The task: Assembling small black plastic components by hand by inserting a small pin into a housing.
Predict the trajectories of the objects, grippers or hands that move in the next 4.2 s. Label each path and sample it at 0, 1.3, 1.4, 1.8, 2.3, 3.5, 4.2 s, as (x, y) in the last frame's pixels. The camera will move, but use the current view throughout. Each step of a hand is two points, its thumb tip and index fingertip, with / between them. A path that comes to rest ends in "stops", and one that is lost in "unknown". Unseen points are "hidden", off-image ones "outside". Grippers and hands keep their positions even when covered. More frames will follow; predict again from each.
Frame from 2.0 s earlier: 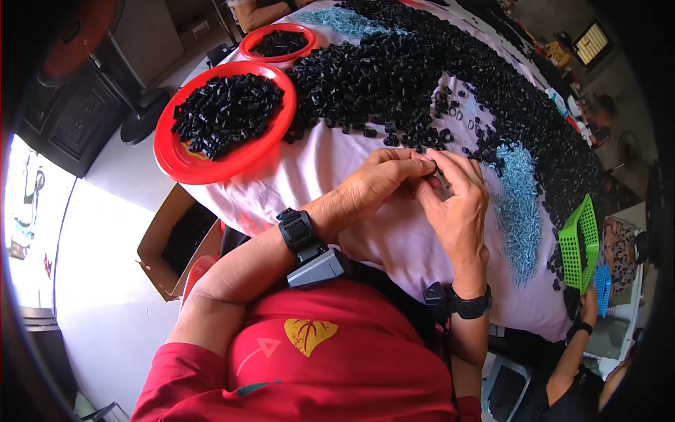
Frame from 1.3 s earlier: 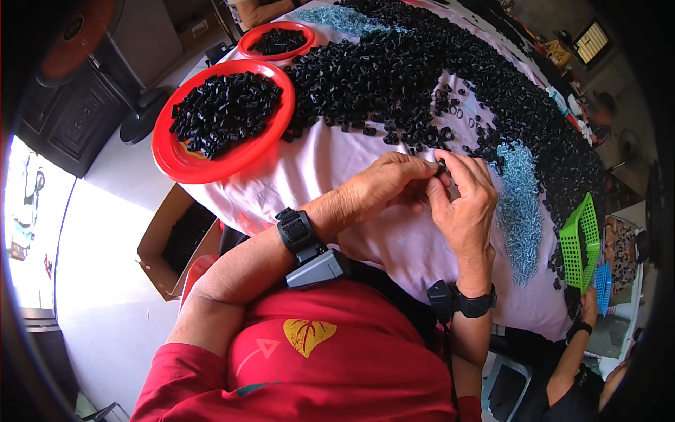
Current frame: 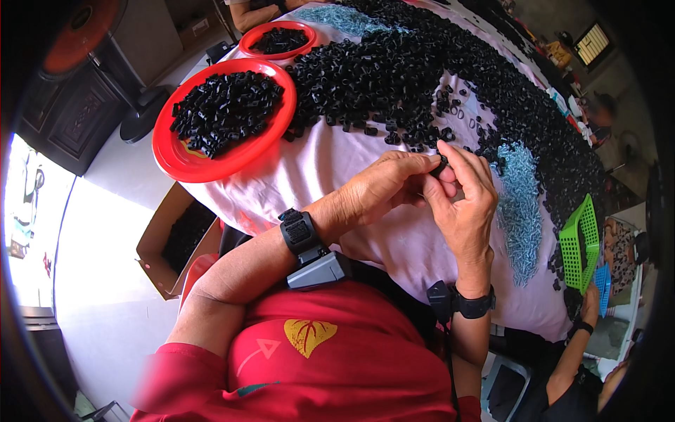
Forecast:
small black plastic housing: (441, 164) (453, 169) (453, 169) (444, 162) (446, 167) hidden hidden
left hand: (432, 157)/(448, 173) (436, 150)/(447, 168) (441, 159)/(451, 177) (434, 158)/(449, 176) (424, 145)/(439, 162) (379, 96)/(392, 108) (406, 150)/(405, 153)
right hand: (432, 177)/(444, 142) (442, 171)/(452, 150) (442, 174)/(451, 150) (435, 176)/(447, 143) (434, 176)/(448, 147) (451, 171)/(454, 153) (459, 187)/(457, 177)

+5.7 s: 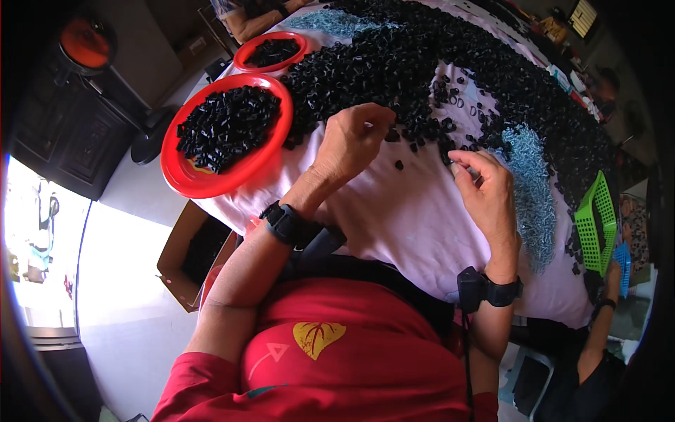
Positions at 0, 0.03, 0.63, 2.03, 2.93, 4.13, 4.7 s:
left hand: (388, 130)/(391, 120) (384, 126)/(387, 115) (383, 130)/(390, 118) (426, 173)/(425, 163) (424, 154)/(436, 156) (418, 149)/(433, 144) (421, 151)/(434, 147)
right hand: (460, 166)/(454, 155) (460, 166)/(454, 155) (455, 167)/(452, 157) (445, 163)/(440, 154) (451, 162)/(445, 145) (443, 159)/(440, 140) (442, 159)/(442, 143)

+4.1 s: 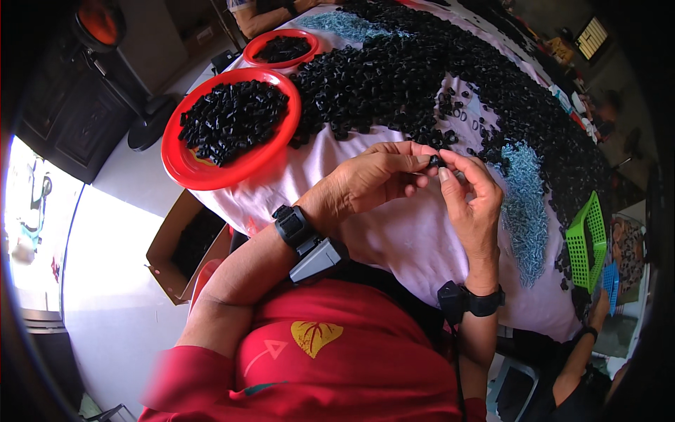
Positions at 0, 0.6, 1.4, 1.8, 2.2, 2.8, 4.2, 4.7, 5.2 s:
small black plastic housing: (435, 161) (437, 163) (440, 165) (437, 168) (440, 176) (439, 179) (430, 169) (432, 174) (439, 175)
left hand: (422, 158)/(436, 155) (424, 161)/(437, 158) (428, 162)/(435, 159) (432, 170)/(435, 164) (435, 179)/(435, 173) (434, 183)/(433, 177) (421, 161)/(430, 167) (422, 164)/(433, 169) (427, 165)/(442, 184)
right hand: (444, 171)/(444, 152) (444, 170)/(445, 155) (450, 172)/(451, 158) (448, 174)/(450, 163) (449, 182)/(450, 175) (447, 185)/(447, 177) (425, 184)/(437, 155) (425, 186)/(436, 156) (431, 183)/(443, 156)

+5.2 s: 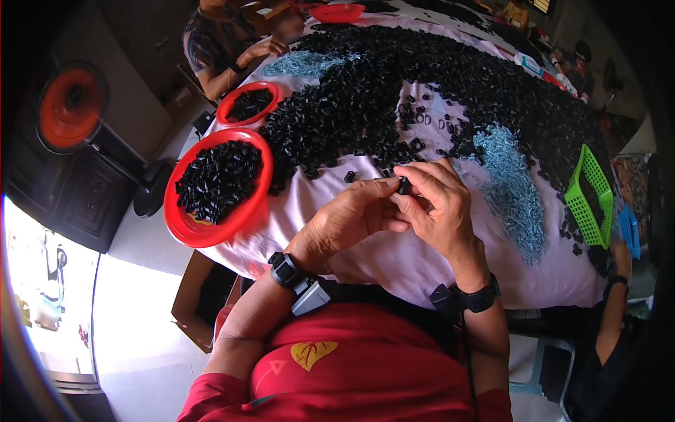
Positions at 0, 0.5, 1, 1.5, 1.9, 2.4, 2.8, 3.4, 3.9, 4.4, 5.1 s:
left hand: (389, 180)/(410, 194) (397, 187)/(402, 190) (396, 181)/(408, 193) (204, 152)/(222, 141) (366, 153)/(367, 155) (359, 210)/(359, 201) (352, 255)/(351, 242) (342, 255)/(339, 248) (318, 229)/(317, 227) (302, 217)/(303, 216) (315, 211)/(317, 203)
right hand: (399, 196)/(401, 168) (401, 199)/(397, 168) (404, 190)/(399, 161) (390, 210)/(385, 183) (416, 201)/(416, 185) (412, 217)/(413, 198) (396, 203)/(395, 189) (478, 268)/(481, 250) (496, 260)/(495, 255) (501, 259)/(501, 253) (508, 262)/(507, 253)

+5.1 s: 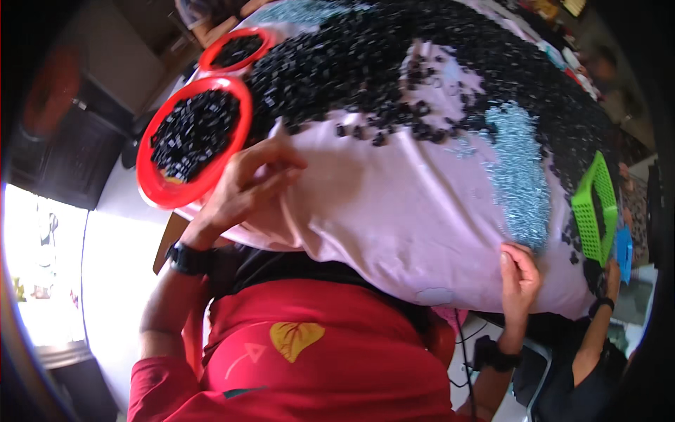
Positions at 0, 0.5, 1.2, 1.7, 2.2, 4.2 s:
left hand: (294, 174)/(297, 165) (306, 234)/(319, 164) (307, 247)/(320, 171) (301, 252)/(311, 192) (296, 253)/(309, 214) (324, 201)/(331, 173)
right hand: (503, 257)/(503, 247) (484, 223)/(488, 200) (460, 310)/(465, 249) (461, 321)/(469, 276) (468, 333)/(464, 292) (413, 127)/(409, 110)

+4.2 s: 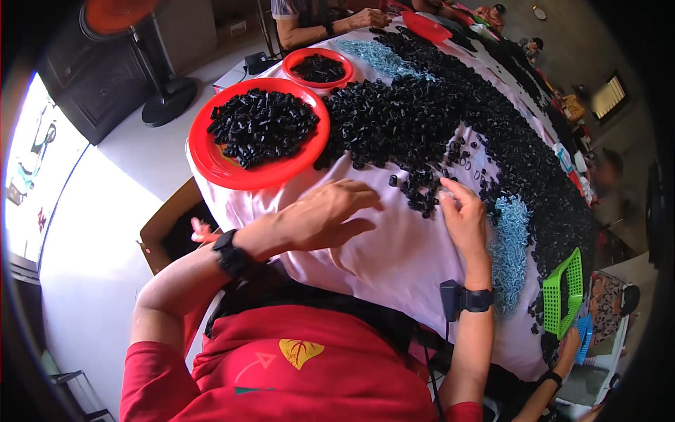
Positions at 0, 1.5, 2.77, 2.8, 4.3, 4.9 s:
small black plastic housing: hidden hidden (388, 189) (387, 190) (393, 197) (373, 178)
left hand: (369, 229)/(379, 209) (380, 244)/(396, 216) (389, 184)/(398, 178) (386, 183)/(396, 180) (383, 193)/(394, 194) (365, 178)/(377, 176)
right hand: (444, 193)/(444, 179) (463, 222)/(464, 220) (446, 209)/(447, 203) (446, 210)/(446, 203) (407, 194)/(399, 187) (432, 188)/(430, 182)

